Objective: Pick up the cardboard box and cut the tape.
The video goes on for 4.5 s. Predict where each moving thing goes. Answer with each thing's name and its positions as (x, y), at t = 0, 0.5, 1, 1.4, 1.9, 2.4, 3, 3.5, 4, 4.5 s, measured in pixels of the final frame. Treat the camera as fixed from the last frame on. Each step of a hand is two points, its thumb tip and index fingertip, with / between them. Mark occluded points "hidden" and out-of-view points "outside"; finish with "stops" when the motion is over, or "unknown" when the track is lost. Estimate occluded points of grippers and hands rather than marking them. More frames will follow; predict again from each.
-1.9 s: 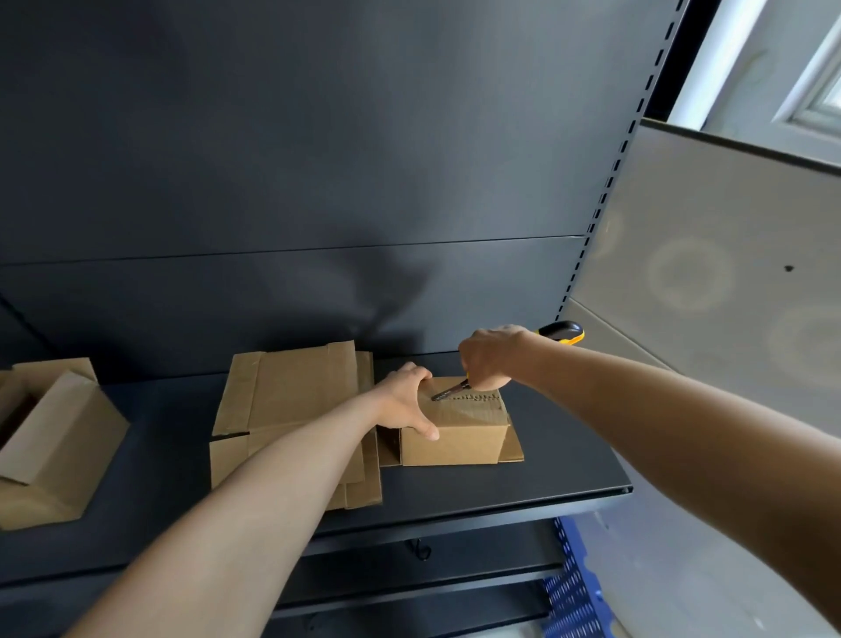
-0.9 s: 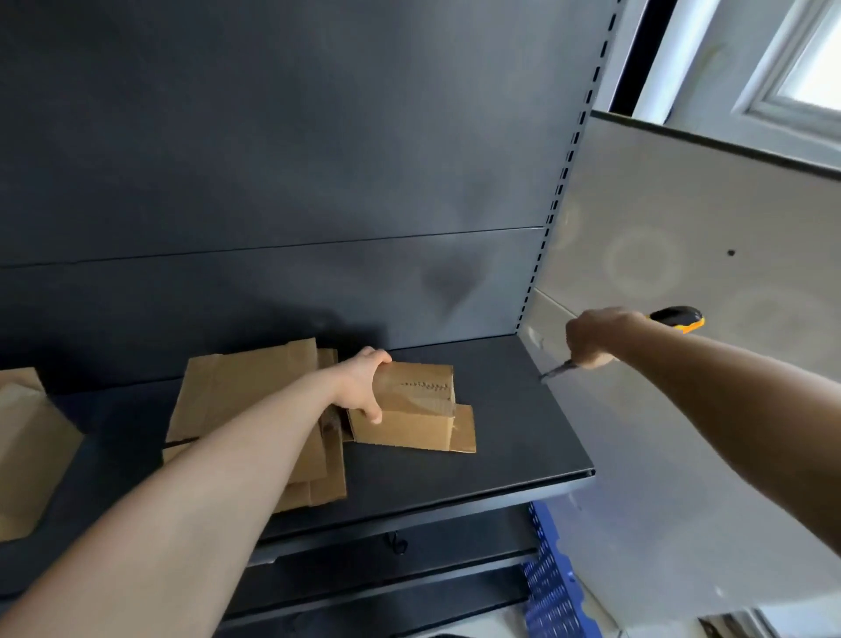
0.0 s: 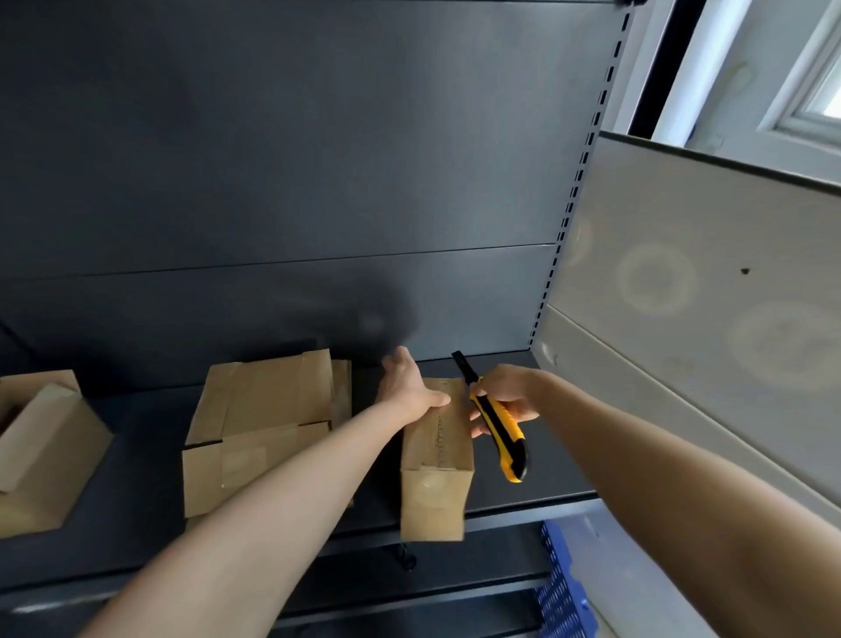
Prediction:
yellow and black utility knife: (497, 421) (534, 399) (513, 353) (529, 345) (600, 338) (535, 402) (535, 411) (544, 411) (531, 416) (562, 424)
small brown cardboard box: (436, 454) (433, 431) (433, 422) (433, 420) (419, 412) (410, 403) (414, 412) stops
left hand: (448, 396)/(406, 357) (451, 440)/(431, 363) (437, 433)/(419, 366) (430, 436)/(421, 368) (406, 431)/(412, 363) (384, 426)/(408, 360) (409, 430)/(410, 366) (413, 428)/(413, 370) stops
right hand: (477, 393)/(473, 409) (494, 384)/(493, 390) (462, 380)/(468, 380) (488, 365)/(483, 367) (545, 369)/(550, 367) (487, 370)/(506, 401) (493, 385)/(514, 411) (502, 380)/(518, 406) (486, 380)/(502, 406) (527, 397)/(537, 420)

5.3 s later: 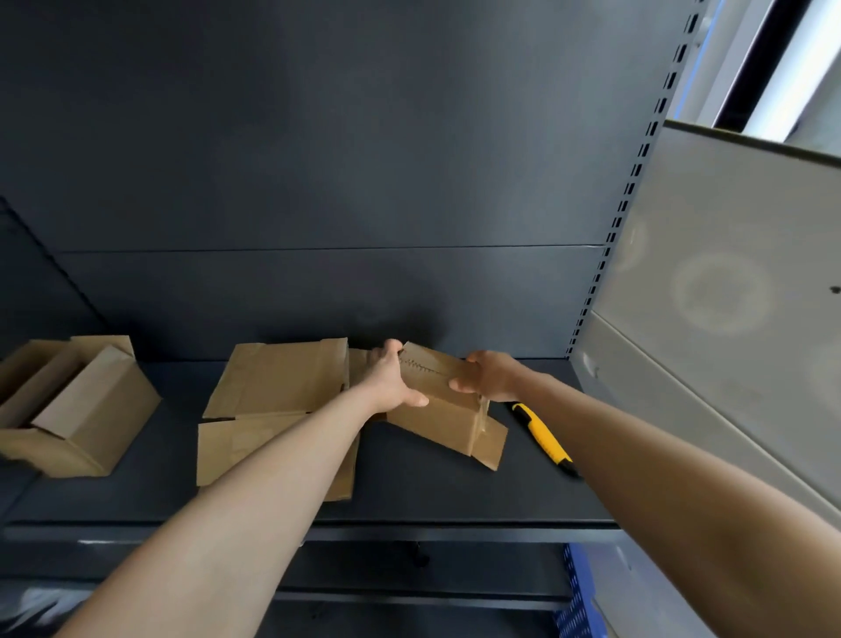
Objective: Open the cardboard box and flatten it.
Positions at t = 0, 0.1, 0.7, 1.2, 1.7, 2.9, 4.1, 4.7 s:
small brown cardboard box: (442, 401) (442, 403) (438, 419) (437, 417) (436, 418) (435, 430) stops
left hand: (426, 400)/(399, 346) (427, 386)/(387, 360) (425, 392)/(396, 372) (433, 385)/(401, 378) (442, 384)/(401, 377) (417, 384)/(409, 380) (452, 437)/(449, 381) (475, 438)/(446, 384)
right hand: (450, 382)/(467, 362) (447, 385)/(465, 369) (439, 401)/(460, 390) (452, 402)/(462, 406) (456, 394)/(461, 396) (451, 400)/(456, 400) (460, 389)/(459, 383) (472, 404)/(463, 386)

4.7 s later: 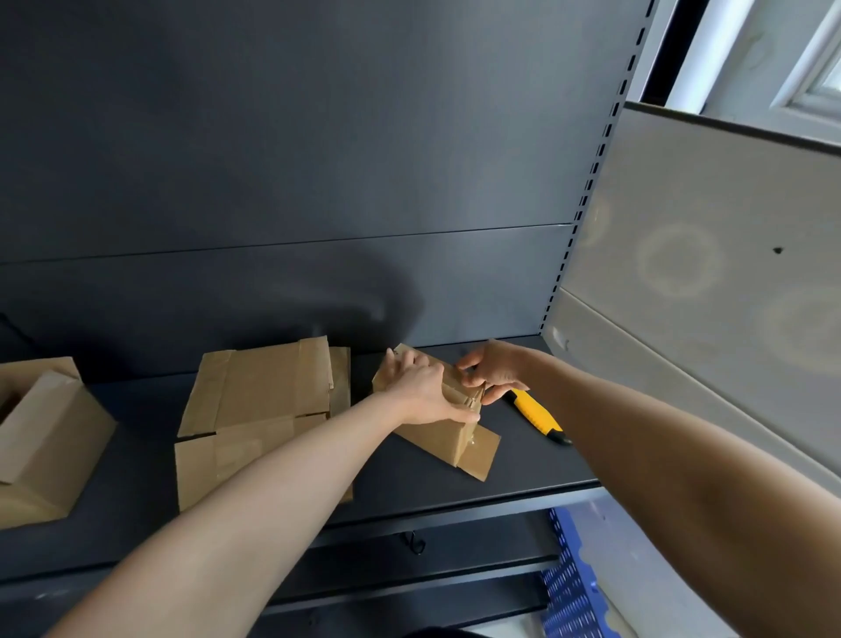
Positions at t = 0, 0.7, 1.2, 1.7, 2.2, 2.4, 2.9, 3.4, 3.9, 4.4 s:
small brown cardboard box: (436, 414) (428, 404) (433, 408) (432, 403) (430, 401) (446, 400) (444, 378) (439, 383) (437, 388) (428, 379)
left hand: (475, 420)/(436, 371) (446, 404)/(455, 413) (435, 367)/(433, 367) (395, 370)/(399, 350) (406, 367)/(377, 349) (400, 364)/(392, 351) (394, 365)/(391, 359) (424, 366)/(408, 363) (410, 385)/(408, 384) (430, 380)/(432, 349)
right hand: (466, 387)/(452, 371) (455, 402)/(454, 386) (450, 372)/(436, 362) (451, 377)/(455, 377) (458, 361)/(442, 355) (468, 360)/(440, 344) (436, 329)/(486, 315) (439, 328)/(478, 326) (449, 369)/(449, 338) (462, 354)/(448, 349)

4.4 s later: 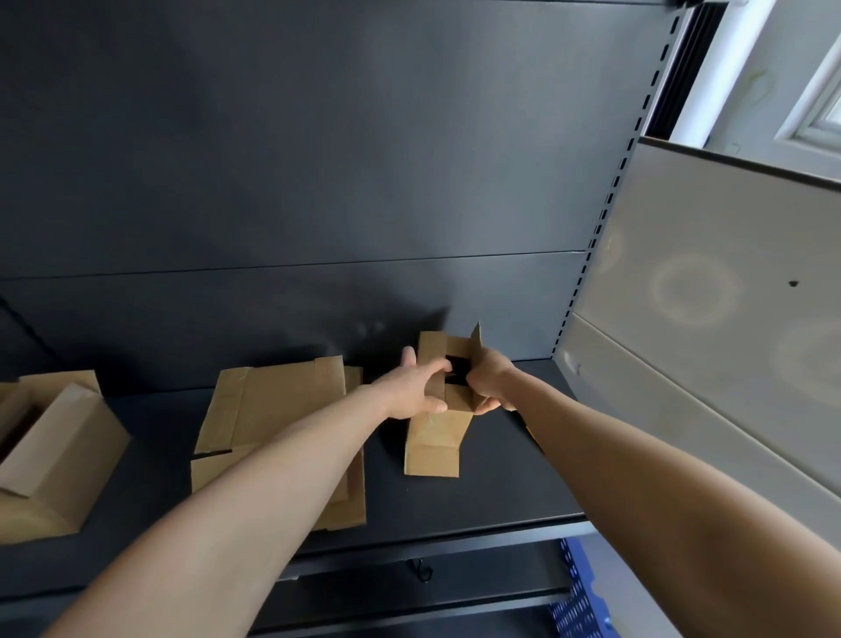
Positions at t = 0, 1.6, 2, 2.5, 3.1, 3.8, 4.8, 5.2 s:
small brown cardboard box: (443, 401) (447, 421) (458, 420) (447, 410) (444, 407) (449, 409) (428, 382) (353, 366)
left hand: (446, 402)/(448, 372) (453, 410)/(457, 407) (449, 407)/(452, 415) (434, 396)/(424, 386) (440, 418)/(434, 416) (413, 377)/(416, 343) (365, 350)/(377, 336) (315, 366)/(310, 354)
right hand: (477, 377)/(463, 372) (472, 348)/(470, 360) (480, 360)/(469, 361) (475, 365)/(460, 345) (486, 369)/(467, 353) (482, 415)/(446, 378) (432, 369)/(458, 352) (385, 349)/(397, 345)

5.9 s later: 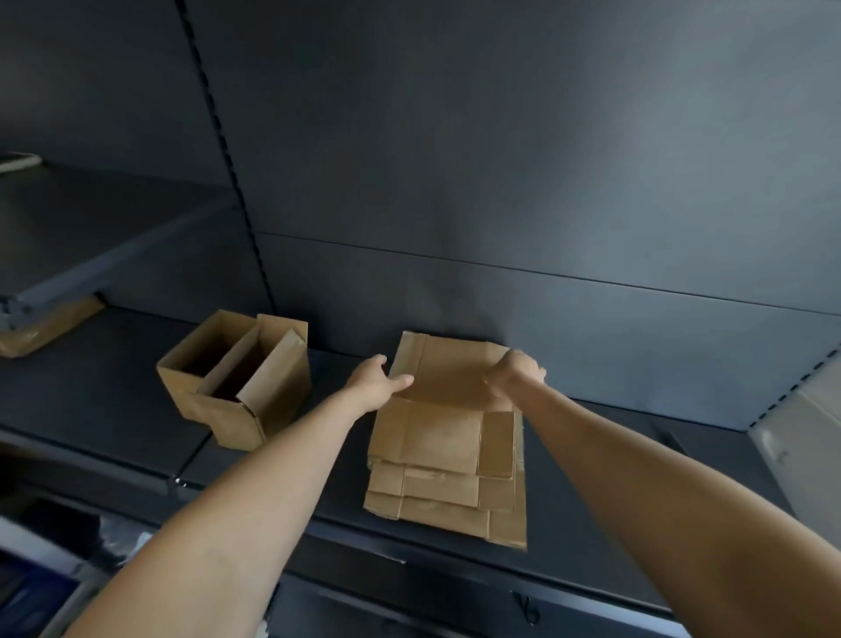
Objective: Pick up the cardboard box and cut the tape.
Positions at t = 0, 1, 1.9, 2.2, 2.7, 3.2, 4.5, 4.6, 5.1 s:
yellow and black utility knife: (736, 524) (736, 524) (736, 524) (736, 524) (743, 528) (770, 462) outside outside (829, 508)
small brown cardboard box: (258, 381) (285, 344) (649, 436) (653, 486) (626, 472) (626, 472) (629, 462) (634, 463) (596, 445)
left hand: (411, 375)/(383, 355) (256, 326)/(267, 326) (638, 418)/(639, 320) (637, 498)/(655, 409) (623, 500)/(634, 411) (626, 501)/(630, 408) (617, 478)/(628, 403) (618, 480)/(631, 404) (578, 467)/(612, 387)
right hand: (503, 378)/(508, 371) (373, 325)/(387, 347) (670, 449)/(695, 381) (674, 502)/(671, 414) (726, 502)/(739, 504) (743, 439)/(742, 437) (778, 453)/(771, 450) (786, 459)/(778, 454) (770, 461)/(793, 496)

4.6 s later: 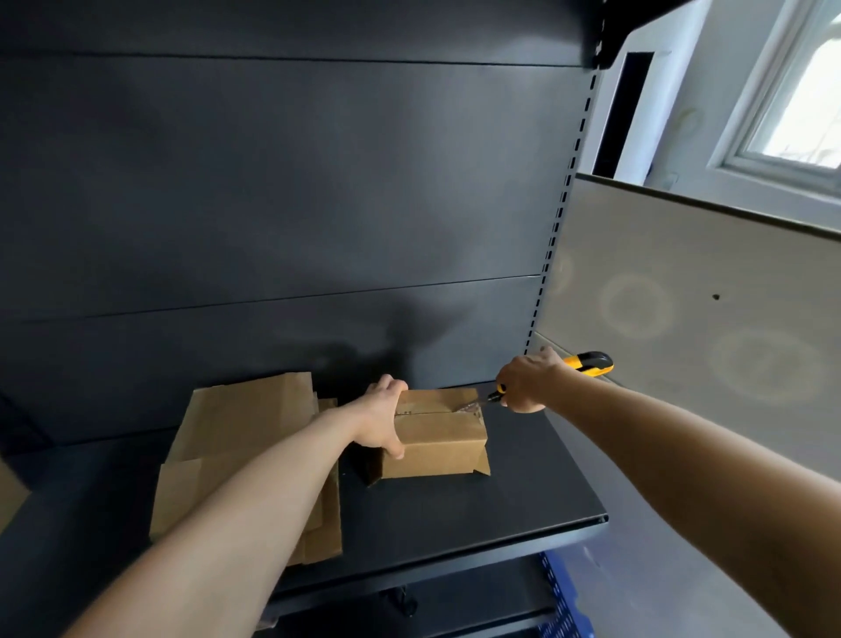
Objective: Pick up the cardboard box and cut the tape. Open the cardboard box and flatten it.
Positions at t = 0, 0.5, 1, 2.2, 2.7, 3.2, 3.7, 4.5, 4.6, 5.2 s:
yellow and black utility knife: (555, 375) (541, 416) (537, 444) (489, 435) (518, 410) (511, 364) (573, 345) (524, 458) stops
small brown cardboard box: (434, 434) (406, 430) (403, 435) (421, 449) (428, 452) (431, 441) (412, 443) (421, 440) (423, 437) (428, 449)
left hand: (403, 456)/(407, 387) (372, 459)/(390, 377) (384, 457)/(391, 385) (448, 422)/(372, 408) (452, 453)/(399, 390) (418, 468)/(418, 390) (390, 470)/(402, 394) (377, 459)/(410, 389) (381, 461)/(406, 384) (424, 422)/(379, 392)
right hand: (506, 391)/(507, 388) (497, 397)/(519, 416) (484, 408)/(510, 443) (452, 401)/(457, 423) (472, 393)/(482, 401) (478, 383)/(468, 383) (538, 369)/(530, 371) (467, 385)/(474, 394) (437, 390)/(443, 388) (429, 432)/(431, 392)

